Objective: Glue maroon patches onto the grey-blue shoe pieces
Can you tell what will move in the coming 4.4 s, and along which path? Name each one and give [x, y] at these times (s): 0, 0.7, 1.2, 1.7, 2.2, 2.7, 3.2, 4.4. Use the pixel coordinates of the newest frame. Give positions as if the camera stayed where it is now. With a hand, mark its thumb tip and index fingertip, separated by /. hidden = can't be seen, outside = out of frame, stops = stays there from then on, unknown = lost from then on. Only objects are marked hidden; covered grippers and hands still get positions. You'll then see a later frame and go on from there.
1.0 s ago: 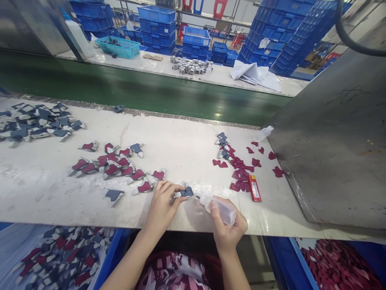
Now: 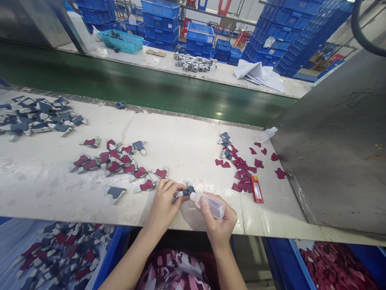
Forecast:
translucent glue bottle: [209, 204] [223, 208] [213, 184] [202, 179] stops
maroon patch: [237, 188] [237, 188] [237, 188] [238, 186] [238, 185] [201, 202] [188, 198] [190, 201]
left hand: [182, 194]/[187, 191] [186, 193]/[187, 191] [186, 193]/[187, 190] [187, 193]/[186, 190] [184, 195]/[185, 191] [189, 199]/[185, 192] [189, 201]/[186, 195] [189, 203]/[187, 198]
right hand: [202, 201]/[202, 197] [217, 201]/[214, 202] [209, 187]/[222, 180] [224, 188]/[229, 181] [238, 187]/[234, 180] [206, 200]/[204, 200] [193, 196]/[194, 196] [195, 200]/[192, 190]

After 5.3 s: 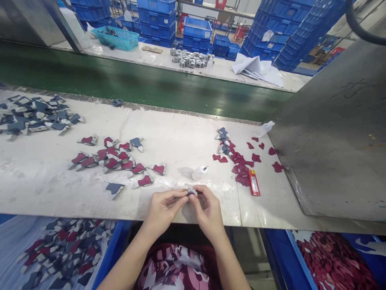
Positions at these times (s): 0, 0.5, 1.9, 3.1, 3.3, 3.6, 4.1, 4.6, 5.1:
translucent glue bottle: [199, 173] [199, 173] [199, 173] [257, 209] [256, 206] [244, 208] [221, 197] [222, 197] [226, 202]
grey-blue shoe piece: [191, 193] [190, 194] [169, 172] stops
maroon patch: [189, 194] [191, 194] [170, 171] stops
grey-blue shoe piece: [224, 149] [224, 149] [224, 149] [209, 191] [205, 189] [195, 186] [192, 186] stops
left hand: [188, 199]/[190, 194] [192, 195]/[189, 190] [165, 166]/[169, 162] [199, 184]/[218, 186] [208, 188]/[203, 177] [197, 189]/[198, 184] [191, 189]/[191, 188] stops
right hand: [191, 195]/[190, 191] [195, 190]/[191, 190] [196, 188]/[194, 179] [248, 201]/[260, 196] [246, 201]/[255, 198] [233, 201]/[242, 200] [213, 192]/[218, 194] [214, 191]/[218, 195] [217, 196]/[222, 199]

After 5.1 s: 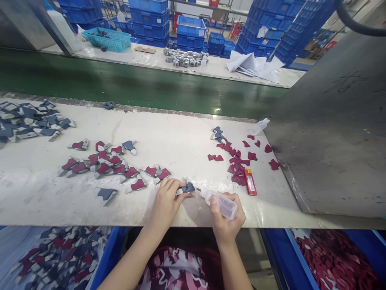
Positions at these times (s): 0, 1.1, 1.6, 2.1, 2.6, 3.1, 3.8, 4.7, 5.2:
translucent glue bottle: [221, 204] [214, 202] [210, 200] [212, 202] [220, 203] [221, 186] [194, 169] stops
maroon patch: [219, 158] [219, 158] [219, 158] [219, 158] [219, 158] [219, 158] [223, 159] [188, 190] [187, 191]
left hand: [188, 193]/[186, 190] [185, 191]/[186, 190] [186, 192]/[186, 190] [186, 192]/[186, 190] [189, 193]/[186, 190] [189, 192]/[187, 188] [187, 193]/[188, 186] [187, 193]/[187, 181] [188, 193]/[188, 183]
right hand: [212, 198]/[217, 201] [205, 198]/[211, 198] [202, 198]/[207, 197] [206, 199]/[210, 204] [214, 197]/[218, 205] [217, 189]/[225, 187] [221, 156]/[224, 156] [193, 187]/[195, 188] [193, 187]/[194, 189]

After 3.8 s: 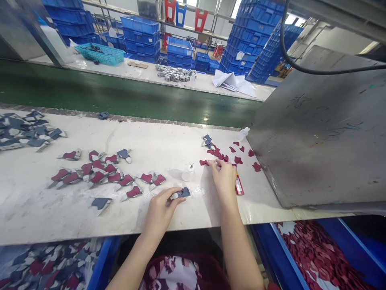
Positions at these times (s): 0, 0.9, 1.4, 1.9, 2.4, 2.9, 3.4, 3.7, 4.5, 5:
maroon patch: [213, 164] [183, 193] [182, 194] [182, 195] [183, 196] [185, 196] [184, 197] [185, 196] [187, 193] [188, 196]
left hand: [182, 196]/[183, 190] [182, 196]/[181, 185] [183, 197]/[183, 187] [184, 198]/[183, 187] [183, 195]/[183, 189] [183, 197]/[183, 191] [182, 197]/[184, 191] [184, 199]/[187, 193] [188, 195]/[185, 189] [191, 200]/[189, 193]
right hand: [212, 161]/[214, 161] [188, 190]/[189, 191] [188, 190]/[188, 192] [188, 191]/[188, 193] [187, 193]/[187, 192] [189, 194]/[184, 191] [186, 197]/[184, 190] [188, 195]/[187, 193] [190, 192]/[187, 195] [192, 195]/[189, 194]

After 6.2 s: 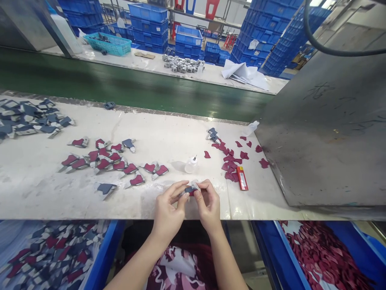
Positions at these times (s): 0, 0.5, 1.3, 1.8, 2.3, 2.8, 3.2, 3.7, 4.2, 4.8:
translucent glue bottle: [191, 165] [191, 165] [191, 165] [212, 177] [219, 183] [226, 189] [211, 192] [209, 192] [209, 190] [214, 194]
grey-blue shoe piece: [191, 188] [188, 189] [161, 168] [159, 163] [157, 158] stops
maroon patch: [192, 193] [188, 187] [161, 168] [160, 162] [158, 157] stops
grey-blue shoe piece: [212, 136] [212, 136] [212, 136] [214, 135] [208, 144] [181, 186] stops
left hand: [190, 193]/[189, 184] [186, 188]/[184, 183] [164, 179]/[167, 171] [204, 138]/[212, 134] [207, 151]/[209, 151] [183, 190]/[182, 181] stops
right hand: [196, 189]/[194, 189] [197, 183]/[187, 188] [188, 181]/[190, 172] [199, 182]/[212, 168] unknown

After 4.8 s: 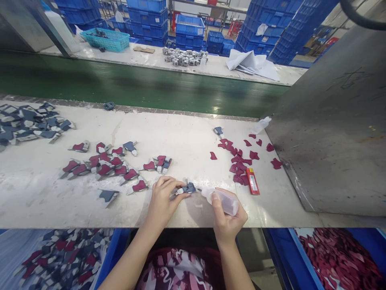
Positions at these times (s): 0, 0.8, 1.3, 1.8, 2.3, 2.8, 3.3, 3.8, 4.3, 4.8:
translucent glue bottle: [222, 201] [211, 198] [211, 198] [211, 199] [219, 202] [227, 204] [200, 165] [186, 159] stops
maroon patch: [213, 155] [213, 155] [213, 155] [213, 155] [213, 155] [213, 155] [213, 155] [213, 156] [221, 157] [192, 193]
left hand: [188, 193]/[186, 187] [186, 193]/[186, 187] [187, 193]/[186, 187] [187, 193]/[186, 188] [188, 194]/[186, 187] [188, 193]/[186, 187] [186, 191]/[185, 186] [187, 192]/[186, 187] [180, 188]/[180, 181] [182, 195]/[183, 182]
right hand: [214, 195]/[215, 192] [203, 195]/[206, 191] [203, 195]/[206, 191] [204, 196]/[205, 193] [213, 196]/[212, 195] [223, 196]/[222, 194] [195, 172]/[204, 159] [210, 158]/[210, 150] [223, 154]/[218, 155] [198, 194]/[194, 189]

